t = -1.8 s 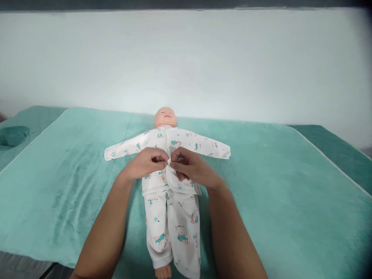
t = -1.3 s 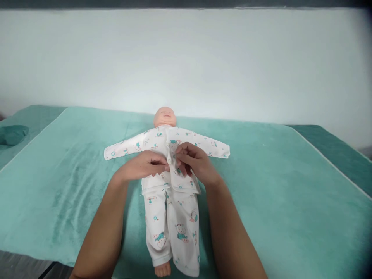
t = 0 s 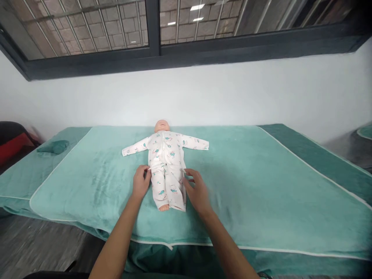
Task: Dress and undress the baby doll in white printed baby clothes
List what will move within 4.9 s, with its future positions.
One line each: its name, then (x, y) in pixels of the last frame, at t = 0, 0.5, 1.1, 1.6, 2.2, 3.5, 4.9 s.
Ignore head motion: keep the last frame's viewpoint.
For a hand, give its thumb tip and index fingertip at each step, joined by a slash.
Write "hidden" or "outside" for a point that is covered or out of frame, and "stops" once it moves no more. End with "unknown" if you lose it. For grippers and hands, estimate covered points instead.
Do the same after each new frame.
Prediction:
left hand: (149, 170)/(150, 170) (148, 173)/(147, 173) (147, 173)/(147, 172) (143, 175)/(145, 173) (143, 174)/(146, 173) (142, 174)/(147, 174) (122, 149)/(119, 141)
right hand: (185, 178)/(184, 172) (172, 165)/(168, 167) (165, 164)/(162, 164) (166, 186)/(158, 179) (161, 205)/(164, 205) (191, 218)/(188, 218) (203, 146)/(202, 142)

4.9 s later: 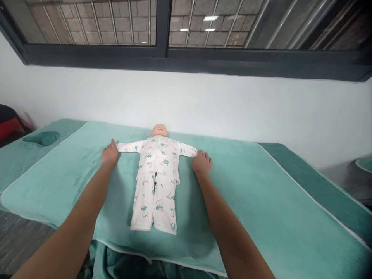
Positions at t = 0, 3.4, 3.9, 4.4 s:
crumpled cream baby clothes: hidden hidden (138, 214) (211, 189)

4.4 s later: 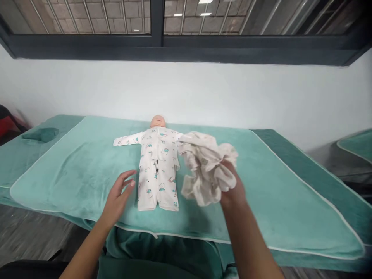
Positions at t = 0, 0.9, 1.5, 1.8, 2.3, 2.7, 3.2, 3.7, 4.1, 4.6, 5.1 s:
white printed baby shirt: (159, 145) (160, 146) (159, 146) (159, 145) (159, 144) (158, 144) (159, 145) (159, 144) (159, 145) (160, 146) (175, 146)
crumpled cream baby clothes: (208, 168) (204, 156) stops
left hand: (133, 181)/(134, 172) (157, 130)/(160, 128) (156, 130)/(160, 128) (155, 131)/(161, 130) (158, 133)/(162, 135) (159, 137)/(160, 138) (161, 138)/(159, 139) (159, 144)/(161, 144) (160, 148)/(156, 148) (158, 137)/(157, 137) (131, 139)/(133, 132)
right hand: (214, 159)/(207, 162) (162, 128)/(162, 130) (159, 130)/(160, 130) (162, 125)/(165, 130) (163, 125)/(164, 134) (162, 129)/(161, 136) (164, 135)/(161, 137) (160, 137)/(166, 145) (160, 138)/(160, 144) (164, 137)/(166, 138) (183, 138)/(181, 137)

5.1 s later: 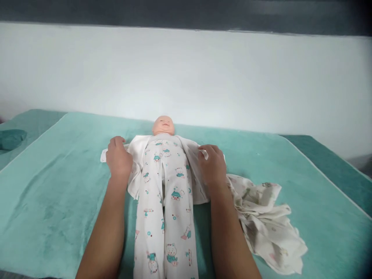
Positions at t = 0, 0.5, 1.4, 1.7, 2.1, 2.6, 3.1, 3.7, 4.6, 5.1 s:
baby doll: (164, 172) (164, 172) (164, 172) (164, 172) (164, 172) (166, 170) (166, 170) (175, 162) (169, 166) (172, 167)
white printed baby shirt: (189, 164) (192, 169) (200, 170) (201, 170) (202, 167) (142, 169) (139, 170) (146, 171) (139, 168) (199, 172)
left hand: (123, 152)/(126, 141) (144, 144)/(151, 138) (140, 142)/(143, 139) (141, 142)/(143, 140) (141, 140)/(141, 144) (132, 139)/(135, 143) (132, 140)/(136, 146) (122, 140)/(123, 138) (130, 140)/(132, 139) (167, 137)/(173, 134)
right hand: (201, 153)/(196, 150) (181, 145)/(175, 138) (210, 156)/(211, 153) (222, 167)/(223, 164) (168, 149)/(164, 142) (157, 148)/(152, 143) (139, 151)/(138, 149) (158, 137)/(155, 137) (184, 147)/(175, 141) (195, 150)/(192, 144)

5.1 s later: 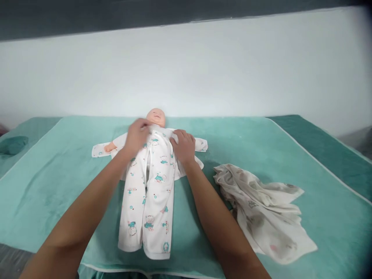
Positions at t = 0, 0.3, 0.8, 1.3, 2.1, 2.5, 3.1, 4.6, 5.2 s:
baby doll: (152, 155) (151, 154) (147, 154) (139, 152) (142, 158) stops
white printed baby shirt: (180, 159) (182, 156) (181, 154) (176, 153) (173, 158) stops
white printed baby pants: (149, 192) (149, 192) (149, 192) (149, 192) (143, 192) (144, 195) (142, 198) (143, 207) (143, 208)
left hand: (145, 129)/(150, 126) (175, 142)/(177, 140) (166, 134)/(169, 132) (152, 132)/(158, 129) (132, 141)/(132, 135) (136, 144)/(132, 145) (130, 143)/(124, 156) (127, 176)/(121, 182) (130, 192)/(123, 183)
right hand: (174, 139)/(172, 134) (185, 138)/(180, 132) (188, 137)/(184, 134) (189, 138)/(188, 135) (162, 139)/(160, 135) (150, 144)/(155, 145) (154, 146)/(159, 149) (156, 172)/(164, 176) (154, 188)/(158, 180)

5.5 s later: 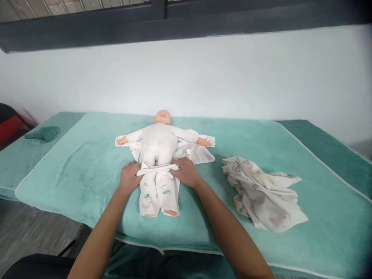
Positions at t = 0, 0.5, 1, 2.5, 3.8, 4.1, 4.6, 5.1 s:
white printed baby pants: (159, 190) (159, 192) (160, 194) (152, 241) (125, 234) (115, 211) (129, 196) (129, 196)
left hand: (144, 169)/(137, 176) (150, 186)/(145, 178) (151, 201)/(146, 181) (124, 268)/(142, 236) (102, 194)/(105, 194) (88, 148)/(87, 150) (142, 166)/(147, 154) (150, 144)/(154, 145)
right hand: (172, 169)/(178, 170) (169, 182)/(174, 177) (172, 193)/(173, 180) (169, 265)/(172, 241) (99, 239)/(120, 230) (86, 187)/(112, 183) (146, 145)/(146, 139) unknown

